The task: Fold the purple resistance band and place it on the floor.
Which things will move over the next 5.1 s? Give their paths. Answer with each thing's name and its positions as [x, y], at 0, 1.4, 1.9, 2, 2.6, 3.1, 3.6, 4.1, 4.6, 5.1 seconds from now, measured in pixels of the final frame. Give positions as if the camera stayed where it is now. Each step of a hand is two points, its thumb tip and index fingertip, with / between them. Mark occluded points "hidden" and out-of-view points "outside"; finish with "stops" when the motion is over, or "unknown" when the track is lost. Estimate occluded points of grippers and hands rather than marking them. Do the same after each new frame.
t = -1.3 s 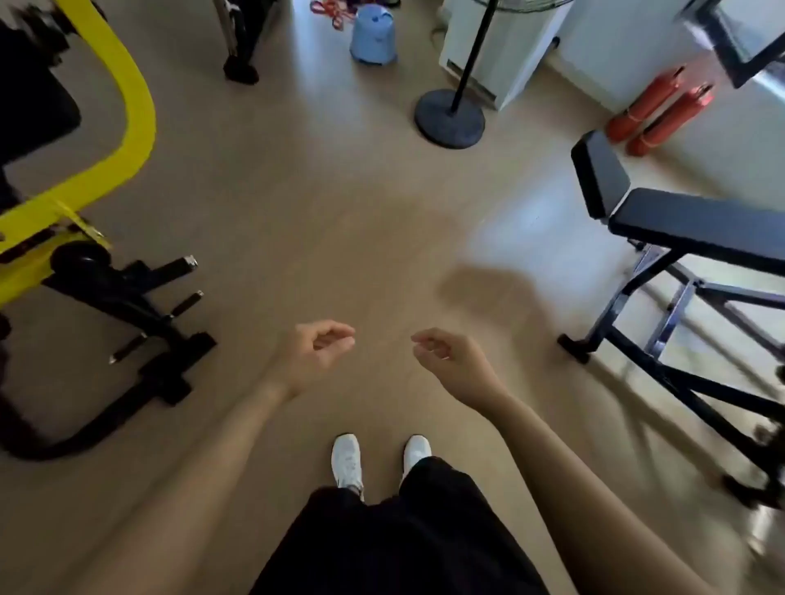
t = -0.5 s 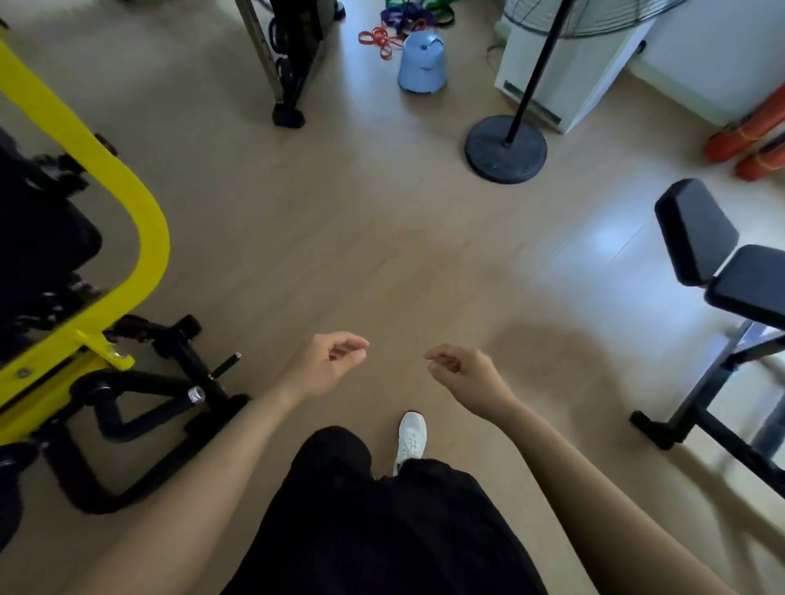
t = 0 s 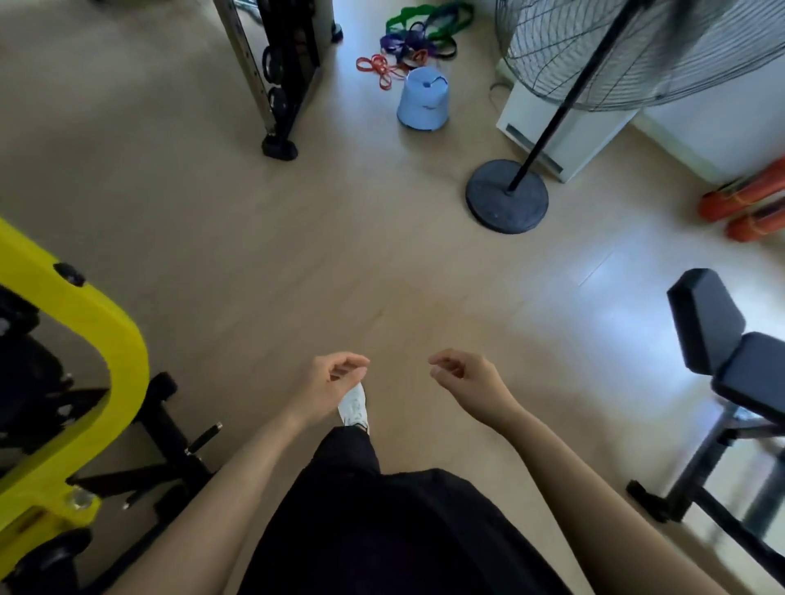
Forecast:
purple resistance band: [407, 43] [407, 43] [407, 43] [407, 43] [407, 43] [407, 43] [407, 43] [411, 42] outside outside
left hand: [361, 373]/[371, 369] [315, 12]/[321, 15] outside outside outside outside outside [407, 34]/[403, 39] outside outside
right hand: [434, 368]/[428, 364] [369, 12]/[369, 21] outside outside outside outside outside [421, 34]/[421, 37] outside outside

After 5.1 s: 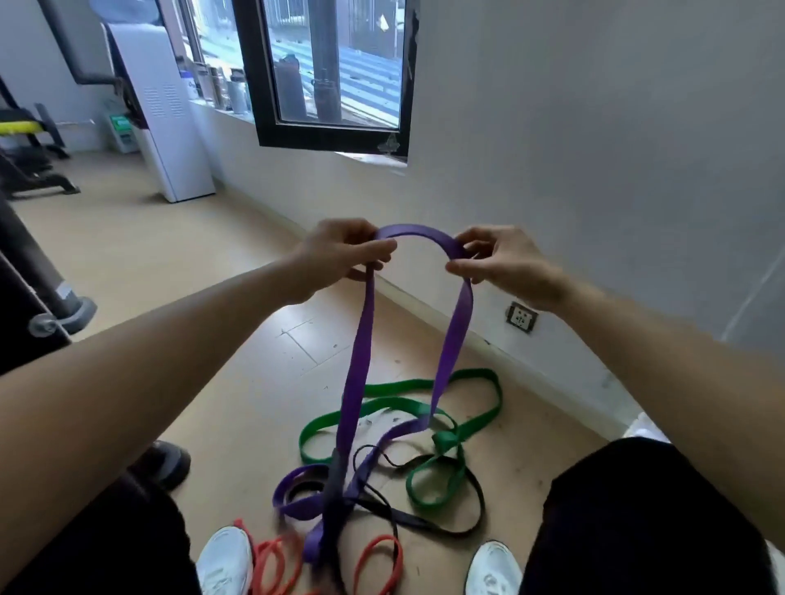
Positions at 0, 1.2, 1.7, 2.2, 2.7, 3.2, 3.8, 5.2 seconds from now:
purple resistance band: [359, 356] [387, 337] [405, 343] [379, 367] [383, 343] [415, 305] [400, 299] [396, 278]
left hand: [387, 247]/[387, 251] [355, 231]/[362, 231] [316, 297]/[321, 296] [375, 330]/[376, 325] [341, 253]/[347, 255] [336, 325]/[344, 316] [377, 317]/[382, 298] [389, 285]/[390, 285]
right hand: [448, 270]/[448, 255] [356, 317]/[360, 305] [394, 299]/[387, 285] [379, 325]/[374, 298] [376, 331]/[380, 327] [402, 253]/[397, 237] [405, 313]/[401, 293] [396, 287]/[397, 273]

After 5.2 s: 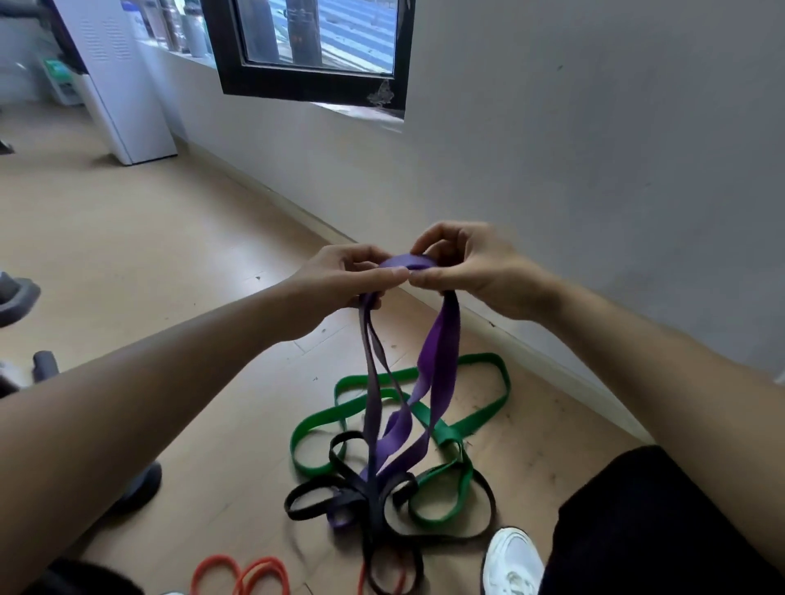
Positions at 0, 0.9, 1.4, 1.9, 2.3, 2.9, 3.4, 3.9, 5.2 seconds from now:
purple resistance band: [411, 265] [381, 267] [395, 265] [380, 252] [368, 269] [372, 265] [367, 266] [383, 275] [364, 276]
left hand: [407, 278]/[404, 276] [334, 269]/[341, 273] [399, 277]/[395, 278] [342, 238]/[339, 245] [316, 255]/[321, 259] [314, 244]/[322, 251] [312, 291]/[314, 301] [397, 290]/[390, 283] [359, 231]/[354, 242]
right hand: [414, 279]/[413, 259] [412, 284]/[410, 276] [409, 292]/[402, 280] [423, 322]/[416, 313] [432, 275]/[411, 272] [422, 331]/[392, 280] [434, 274]/[414, 244] [408, 299]/[393, 267] [425, 294]/[403, 291]

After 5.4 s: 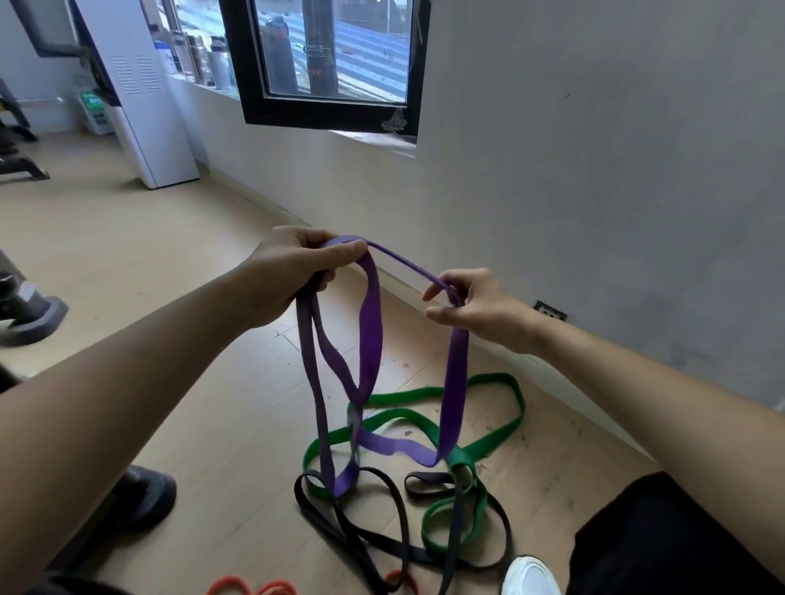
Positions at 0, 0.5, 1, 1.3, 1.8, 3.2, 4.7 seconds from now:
purple resistance band: [370, 307] [389, 265] [392, 281] [397, 278] [341, 301] [353, 263] [409, 344]
left hand: [363, 248]/[364, 256] [377, 251]/[383, 261] [385, 306]/[384, 290] [407, 291]/[402, 285] [320, 205]/[322, 208] [343, 246]/[340, 246] [416, 242]/[413, 232]
right hand: [423, 315]/[423, 305] [383, 319]/[381, 300] [413, 311]/[405, 290] [417, 338]/[408, 313] [425, 368]/[407, 358] [448, 363]/[443, 338] [406, 299]/[401, 283]

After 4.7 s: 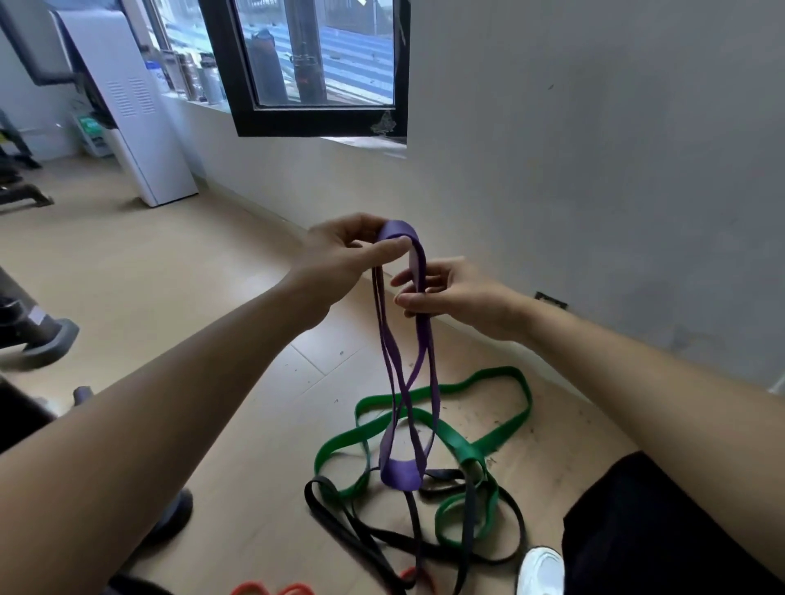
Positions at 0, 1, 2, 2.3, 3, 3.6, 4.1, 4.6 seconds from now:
purple resistance band: [405, 343] [403, 329] [413, 323] [403, 328] [390, 303] [398, 314] [378, 294] [382, 283]
left hand: [404, 244]/[401, 234] [370, 211]/[380, 205] [373, 333]/[380, 292] [404, 352]/[398, 326] [371, 314]/[381, 290] [396, 325]/[389, 314] [363, 296]/[368, 284] [349, 284]/[352, 273]
right hand: [400, 299]/[395, 284] [390, 312]/[385, 291] [411, 335]/[395, 291] [410, 341]/[389, 286] [390, 335]/[384, 321] [405, 367]/[403, 337] [405, 341]/[390, 325] [390, 319]/[390, 310]

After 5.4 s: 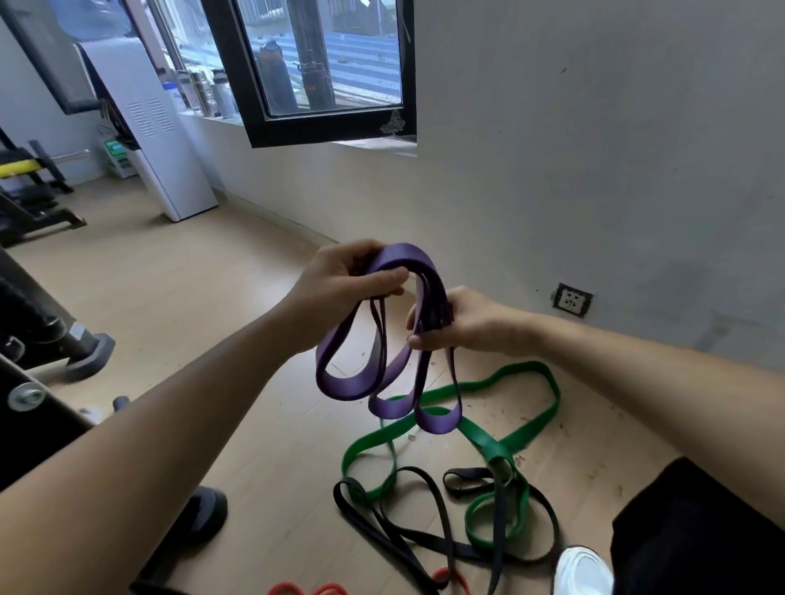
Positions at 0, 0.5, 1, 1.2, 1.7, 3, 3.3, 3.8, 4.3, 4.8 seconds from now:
purple resistance band: [411, 270] [413, 250] [473, 224] [504, 205] [506, 353] [449, 367] [442, 370] [476, 374] [542, 426] [600, 414]
left hand: [403, 277]/[403, 266] [390, 304]/[394, 289] [451, 297]/[448, 282] [472, 286]/[470, 275] [492, 316]/[501, 321] [424, 307]/[430, 298] [401, 316]/[409, 307] [431, 352]/[427, 337] [498, 398]/[491, 383] [515, 458]/[523, 441]
right hand: [410, 344]/[411, 331] [435, 267]/[428, 267] [489, 228]/[478, 227] [527, 204]/[515, 210] [512, 308]/[518, 308] [449, 385]/[435, 362] [446, 392]/[436, 365] [491, 391]/[471, 343] [542, 436]/[542, 411] [598, 426]/[602, 405]

